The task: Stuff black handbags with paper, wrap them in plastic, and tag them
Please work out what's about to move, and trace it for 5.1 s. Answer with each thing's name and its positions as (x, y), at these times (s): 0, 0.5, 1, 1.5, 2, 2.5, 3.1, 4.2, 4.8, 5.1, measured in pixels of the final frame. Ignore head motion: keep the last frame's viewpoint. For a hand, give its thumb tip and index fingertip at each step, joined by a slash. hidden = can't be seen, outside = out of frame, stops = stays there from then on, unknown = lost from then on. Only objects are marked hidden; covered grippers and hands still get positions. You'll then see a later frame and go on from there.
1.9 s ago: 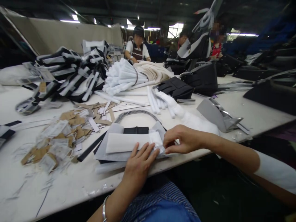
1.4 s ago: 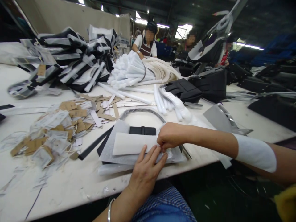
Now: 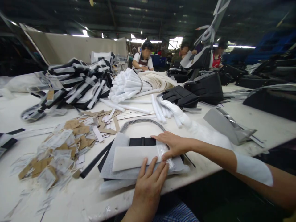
black handbag wrapped in white sheet: (139, 158) (139, 158) (139, 158) (139, 158) (145, 154) (142, 150) (141, 147) (136, 142) (134, 136) (135, 138)
strip of clear tape: (164, 154) (164, 153) (165, 151) (173, 159) (173, 159) (169, 146) (169, 140) (162, 131) (149, 120) (151, 122)
left hand: (165, 178)/(169, 166) (164, 175)/(169, 164) (162, 175)/(169, 165) (137, 179)/(144, 160) (122, 170)/(133, 160) (129, 175)/(134, 161) (128, 177)/(137, 164) (126, 168)/(131, 155) (121, 165)/(119, 150) (122, 166)/(123, 150)
right hand: (162, 155)/(151, 132) (158, 149)/(151, 137) (157, 136)/(153, 137) (169, 177)/(159, 162) (165, 194)/(157, 184) (160, 182)/(160, 173) (151, 170)/(146, 165) (198, 138)/(192, 137) (153, 168)/(149, 149) (134, 155)/(128, 147)

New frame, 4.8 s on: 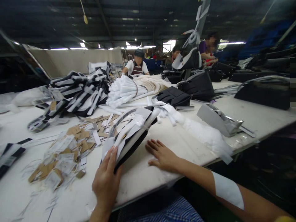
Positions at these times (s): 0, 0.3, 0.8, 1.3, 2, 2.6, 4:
black handbag wrapped in white sheet: (129, 136) (129, 138) (133, 149) (141, 158) stops
strip of clear tape: (140, 120) (142, 121) hidden hidden (163, 145) stops
left hand: (118, 162)/(115, 148) (119, 163)/(118, 148) (128, 166)/(137, 155) (141, 177)/(146, 170) (138, 183)/(146, 171) (141, 179)/(146, 170) (139, 182)/(145, 171)
right hand: (148, 163)/(145, 147) (130, 153)/(125, 146) (136, 130)/(134, 131) (125, 132)/(128, 133) (134, 131)/(132, 132) (125, 117)/(126, 119) (133, 134)/(131, 132)

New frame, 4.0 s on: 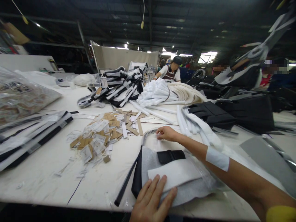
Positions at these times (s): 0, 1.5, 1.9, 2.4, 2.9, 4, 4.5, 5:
left hand: (166, 199)/(176, 190) (165, 196)/(177, 186) (164, 196)/(177, 186) (166, 195)/(178, 185) (166, 196)/(175, 185) (162, 194)/(167, 179) (162, 196)/(167, 180) (160, 193)/(166, 180)
right hand: (158, 139)/(156, 136) (157, 129)/(152, 129) (155, 127)/(155, 129) (155, 133)/(153, 133) (169, 171)/(161, 172) (178, 202)/(173, 187) (173, 193)/(170, 186) outside/(186, 218)

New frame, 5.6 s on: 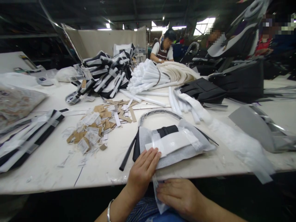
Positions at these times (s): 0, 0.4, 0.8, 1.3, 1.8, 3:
left hand: (154, 165)/(160, 154) (154, 164)/(160, 154) (153, 164)/(159, 153) (153, 165)/(159, 155) (150, 163)/(155, 153) (149, 161)/(154, 154)
right hand: (165, 205)/(158, 200) (156, 136)/(152, 133) (148, 136)/(150, 139) (171, 194)/(162, 189) (163, 198)/(158, 196) (155, 141)/(150, 144)

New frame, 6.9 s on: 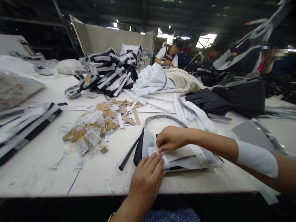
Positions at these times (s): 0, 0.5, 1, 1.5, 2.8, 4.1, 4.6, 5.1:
black handbag wrapped in white sheet: (176, 154) (176, 154) (176, 154) (176, 154) (176, 154) hidden (191, 142) (191, 142)
black handbag with flap strap: (209, 102) (209, 102) (209, 102) (209, 102) (209, 102) (208, 100) (208, 98) (241, 97)
long white wrapping sheet: (227, 137) (227, 137) (227, 137) (227, 137) (227, 137) (227, 137) (221, 130) (223, 108)
right hand: (161, 150)/(160, 153) (159, 151)/(157, 150) (155, 153)/(158, 141) (153, 143)/(155, 136) (153, 139)/(149, 138) (211, 114)/(204, 107) (217, 103)/(214, 100) (246, 85)/(243, 85)

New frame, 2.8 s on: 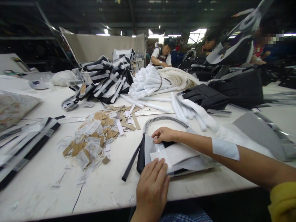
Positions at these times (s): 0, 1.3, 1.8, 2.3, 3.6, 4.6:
black handbag wrapped in white sheet: (174, 155) hidden (193, 141) stops
black handbag with flap strap: (207, 96) (206, 95) (206, 93) (239, 88) (190, 81) (190, 81)
long white wrapping sheet: (234, 137) (234, 137) (228, 113) (233, 86) (219, 108) (221, 111)
right hand: (155, 143)/(151, 142) (211, 110)/(203, 103) (215, 97)/(212, 95) (243, 77)/(239, 77) (232, 107)/(226, 104) (225, 120)/(219, 118)

